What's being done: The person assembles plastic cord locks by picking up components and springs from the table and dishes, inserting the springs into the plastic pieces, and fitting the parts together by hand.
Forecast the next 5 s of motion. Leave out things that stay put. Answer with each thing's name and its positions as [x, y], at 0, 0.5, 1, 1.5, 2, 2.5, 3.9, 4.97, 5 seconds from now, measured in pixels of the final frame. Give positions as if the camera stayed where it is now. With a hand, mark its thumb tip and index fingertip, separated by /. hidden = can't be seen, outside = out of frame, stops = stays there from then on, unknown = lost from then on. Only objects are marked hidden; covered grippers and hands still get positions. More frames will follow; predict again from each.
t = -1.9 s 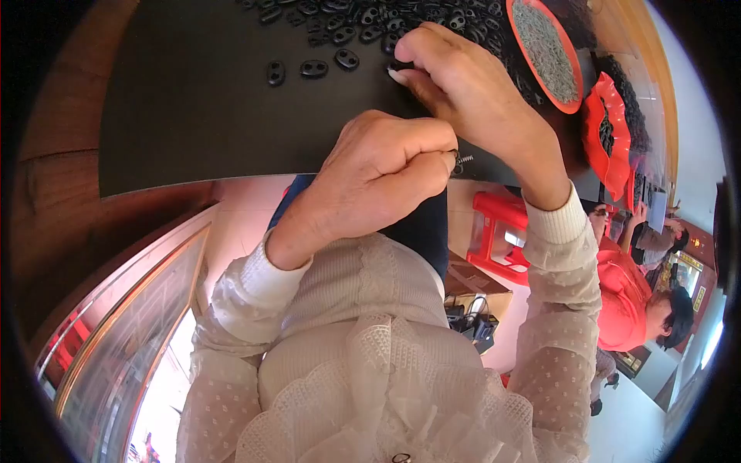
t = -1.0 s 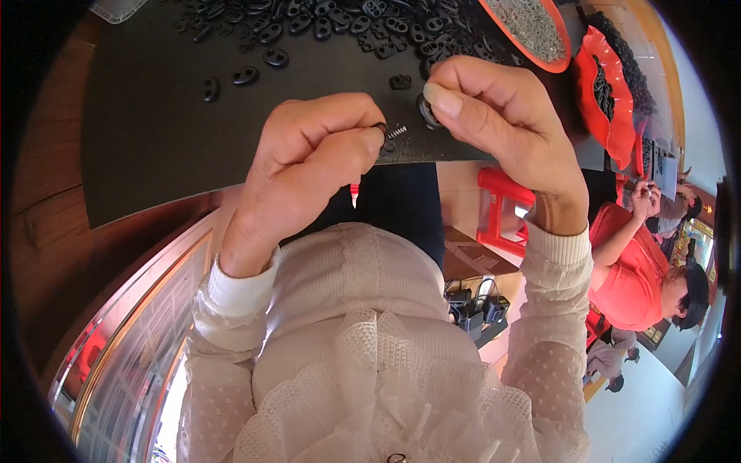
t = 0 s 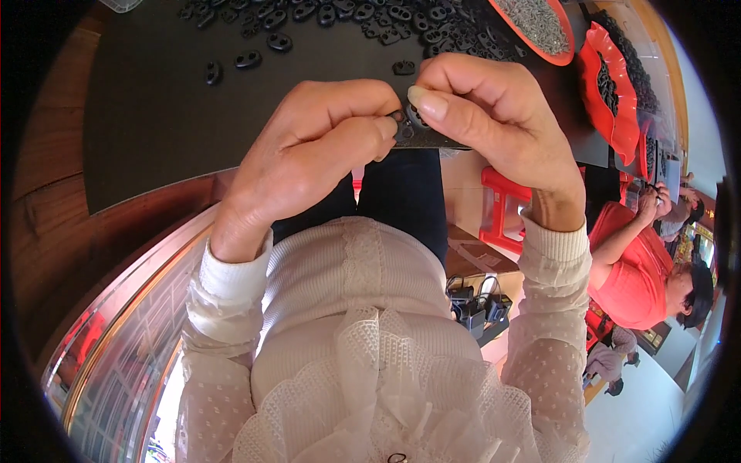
black plastic cord lock plunger: [401, 123] [403, 120] [404, 119] [345, 97] hidden hidden [389, 123] [399, 114] [399, 115]
black oval cord lock housing: [416, 115] [416, 111] [414, 115] [348, 96] hidden hidden [396, 126] [407, 115] [408, 116]
left hand: [381, 125]/[375, 140] [392, 126]/[385, 144] [394, 122]/[381, 146] [301, 94]/[305, 80] [331, 69]/[338, 96] [322, 78]/[336, 90] [373, 108]/[350, 135] [370, 105]/[347, 127] [369, 105]/[346, 127]
right hand: [418, 102]/[436, 124] [414, 99]/[438, 122] [413, 100]/[437, 120] [367, 133]/[408, 97] [394, 142]/[426, 117] [377, 152]/[396, 125] [394, 149]/[427, 122] [391, 140]/[425, 111] [389, 139]/[425, 111]

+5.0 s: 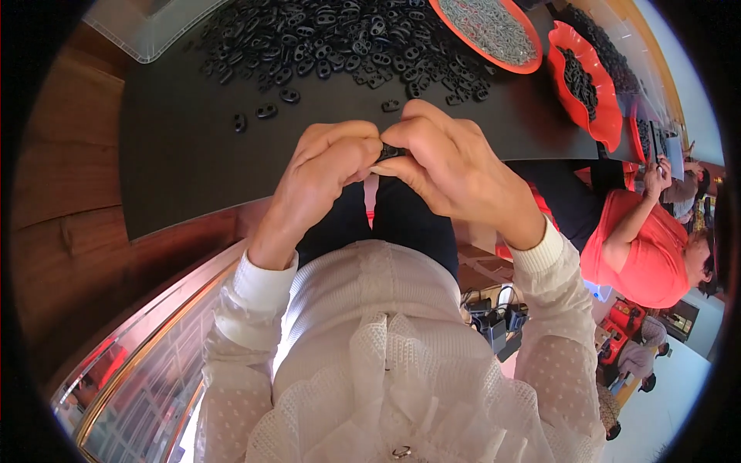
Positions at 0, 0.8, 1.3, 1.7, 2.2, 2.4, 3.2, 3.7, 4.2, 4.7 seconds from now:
black plastic cord lock plunger: [386, 152] [379, 165] [374, 166] [366, 169] [383, 161] hidden hidden hidden hidden hidden
black oval cord lock housing: [393, 152] [384, 165] [377, 167] [370, 171] [387, 163] [561, 72] hidden hidden hidden hidden
left hand: [360, 147]/[345, 166] [364, 154]/[341, 173] [362, 153]/[344, 171] [339, 151]/[350, 157] [359, 153]/[349, 171] [372, 151]/[345, 176] [368, 154]/[350, 174] [384, 153]/[362, 176] [394, 165]/[360, 179] [392, 168]/[356, 182]
right hand: [380, 172]/[405, 145] [394, 200]/[405, 148] [384, 185]/[408, 164] [382, 194]/[404, 160] [402, 172]/[420, 157] [573, 76]/[562, 79] [488, 129]/[507, 106] [423, 96]/[430, 74] [429, 95]/[432, 83] [433, 99]/[427, 80]

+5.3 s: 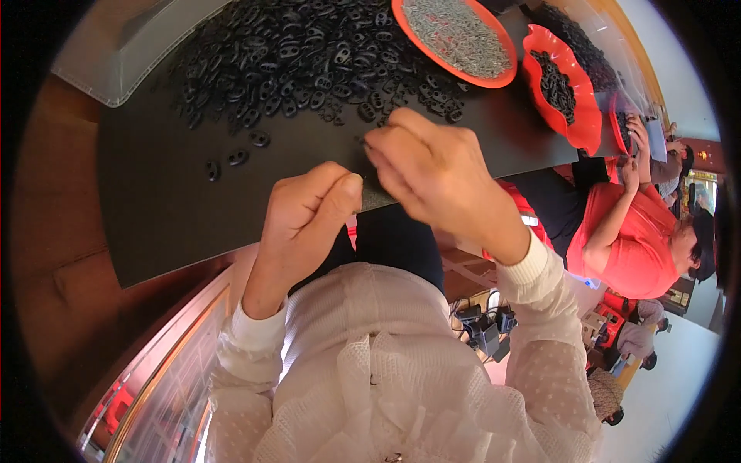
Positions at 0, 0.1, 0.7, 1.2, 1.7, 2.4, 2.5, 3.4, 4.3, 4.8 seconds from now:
black plastic cord lock plunger: [362, 141] [358, 158] [341, 168] [343, 187] hidden hidden hidden [347, 197] [344, 194] [341, 190]
left hand: [358, 185]/[348, 210] [355, 176]/[352, 195] [340, 175]/[347, 180] [321, 186]/[336, 191] [302, 190]/[324, 188] [334, 200]/[341, 203] [335, 198]/[341, 202] [340, 201]/[335, 209] [337, 199]/[333, 207] [335, 194]/[333, 204]
right hand: [385, 155]/[379, 141] [383, 172]/[379, 156] [374, 176]/[372, 154] [355, 199]/[364, 180] [337, 208]/[353, 187] [351, 193]/[377, 185] [350, 193]/[375, 184] [436, 23]/[449, 28] [443, 29]/[450, 31] [471, 30]/[473, 32]

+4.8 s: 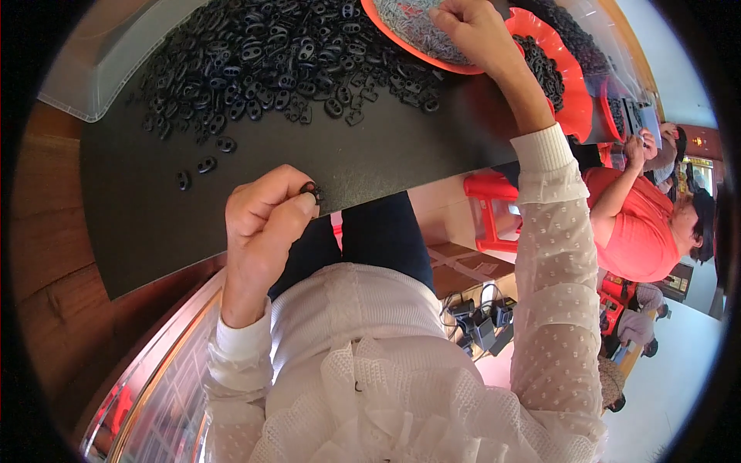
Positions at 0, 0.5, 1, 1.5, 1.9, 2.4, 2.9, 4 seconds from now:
black plastic cord lock plunger: [310, 192] [308, 191] [315, 181] [318, 178] [319, 180] [320, 182] [319, 187] [321, 194]
small metal coil spring: hidden hidden hidden [313, 166] [319, 171] [324, 174] [328, 177] hidden
left hand: [303, 197]/[302, 207] [297, 195]/[301, 203] [303, 188]/[313, 192] [304, 184]/[314, 191] [307, 185]/[313, 195] [311, 185]/[317, 198] [305, 188]/[314, 201] [310, 195]/[311, 214]
right hand: [446, 14]/[450, 17] [442, 19]/[449, 27] [326, 149]/[331, 153] [316, 157]/[324, 165] [321, 161]/[335, 162] [316, 167]/[340, 171] [336, 178]/[331, 162] [318, 180]/[332, 172]

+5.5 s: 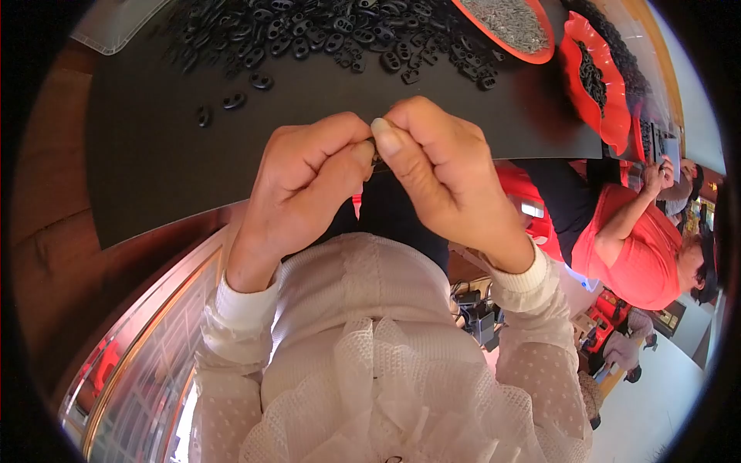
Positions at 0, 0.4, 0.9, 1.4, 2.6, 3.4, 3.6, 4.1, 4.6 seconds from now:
black plastic cord lock plunger: [374, 153] [375, 159] [372, 157] [367, 157] [366, 151] [364, 154] [362, 155] [359, 149] [365, 150]
small metal coil spring: hidden hidden [384, 155] [378, 151] [379, 145] [377, 149] [375, 150] [374, 142] [380, 143]
black oval cord lock housing: [487, 82] [487, 82] [487, 82] [483, 96] [472, 107] [461, 101] [462, 103] [431, 128] [413, 135]
left hand: [363, 150]/[356, 163] [362, 153]/[354, 169] [364, 157]/[362, 168] [353, 154]/[353, 169] [351, 150]/[356, 164] [351, 152]/[354, 165] [350, 153]/[352, 166] [345, 148]/[349, 162] [353, 147]/[359, 164]
right hand: [380, 138]/[402, 147] [381, 150]/[393, 153] [480, 114]/[481, 109] [492, 108]/[494, 94] [473, 113]/[482, 99] [464, 110]/[472, 95] [463, 112]/[470, 96] [436, 119]/[442, 128] [418, 112]/[422, 142]

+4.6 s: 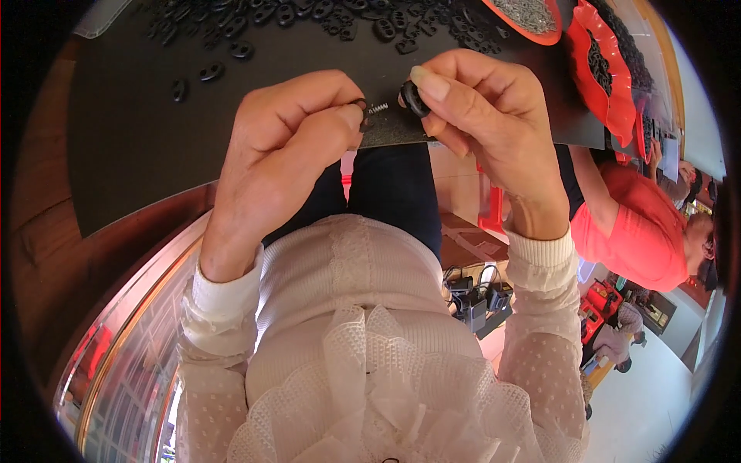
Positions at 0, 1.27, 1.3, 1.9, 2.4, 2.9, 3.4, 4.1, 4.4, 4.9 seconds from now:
black plastic cord lock plunger: [362, 115] [367, 114] [366, 114] [365, 112] [364, 107] [372, 128] [374, 141] [367, 140] [370, 138] [372, 132]
black oval cord lock housing: [415, 98] [381, 104] [380, 104] [374, 103] [374, 94] [374, 131] [376, 144] [370, 140] [377, 138] [384, 132]
left hand: [351, 111]/[356, 130] [356, 123]/[352, 145] [357, 123]/[352, 144] [355, 119]/[357, 139] [345, 103]/[355, 130] [347, 103]/[337, 140] [349, 130]/[327, 149] [342, 130]/[325, 151] [343, 130]/[327, 152] [343, 117]/[332, 148]
right hand: [420, 76]/[423, 108] [381, 85]/[389, 97] [381, 85]/[389, 98] [373, 88]/[387, 104] [362, 128]/[376, 84] [362, 158]/[372, 94] [363, 165]/[403, 135] [368, 183]/[398, 131] [369, 171]/[396, 126] [379, 162]/[404, 114]

